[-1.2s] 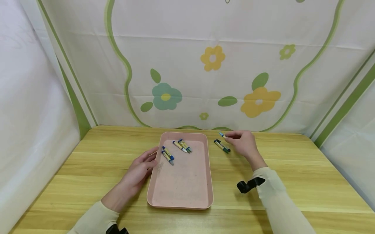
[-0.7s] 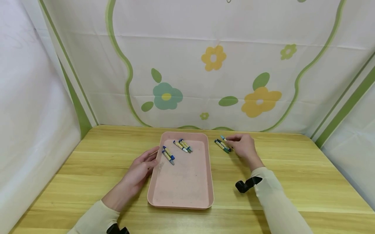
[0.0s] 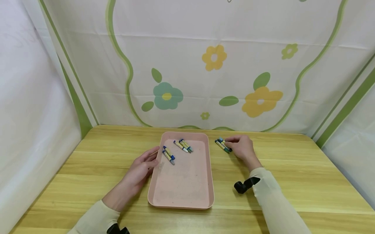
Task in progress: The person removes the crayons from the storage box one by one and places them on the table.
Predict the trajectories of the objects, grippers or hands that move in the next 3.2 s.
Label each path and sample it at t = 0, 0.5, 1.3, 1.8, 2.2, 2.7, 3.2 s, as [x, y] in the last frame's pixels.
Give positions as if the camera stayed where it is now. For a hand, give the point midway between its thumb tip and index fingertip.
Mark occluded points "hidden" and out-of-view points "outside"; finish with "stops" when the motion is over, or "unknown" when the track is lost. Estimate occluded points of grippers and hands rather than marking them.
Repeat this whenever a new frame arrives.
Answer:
right hand: [226, 142] [226, 142] [226, 139] [221, 132] [215, 131] [204, 131] [190, 133]

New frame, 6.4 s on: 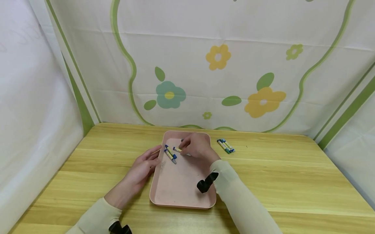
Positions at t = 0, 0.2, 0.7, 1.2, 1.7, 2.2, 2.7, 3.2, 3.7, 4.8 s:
white crayon: [179, 151] [179, 149] [182, 146] [187, 142] [197, 139] [210, 136] [223, 136] [231, 142] [231, 143] [233, 146]
right hand: [179, 152] [179, 151] [182, 147] [187, 143] [196, 139] [211, 137] [224, 137] [231, 142] [232, 142] [224, 135]

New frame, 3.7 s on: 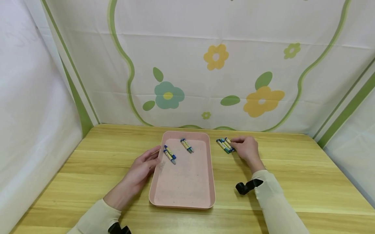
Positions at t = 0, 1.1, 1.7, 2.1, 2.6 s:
right hand: [231, 142] [223, 135] [211, 132] [201, 132] [192, 131]

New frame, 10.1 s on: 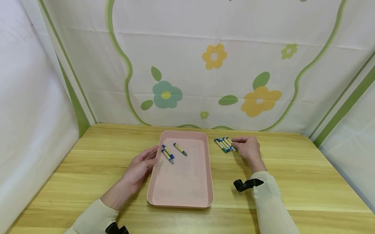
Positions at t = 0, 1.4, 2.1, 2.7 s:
right hand: [233, 142] [229, 134] [227, 130] [216, 133]

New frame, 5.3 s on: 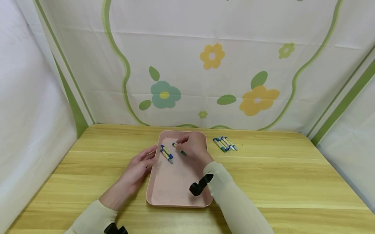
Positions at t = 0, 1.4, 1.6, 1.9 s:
green crayon: [179, 149] [179, 140] [182, 139] [184, 136]
right hand: [175, 146] [178, 142] [181, 139] [183, 137]

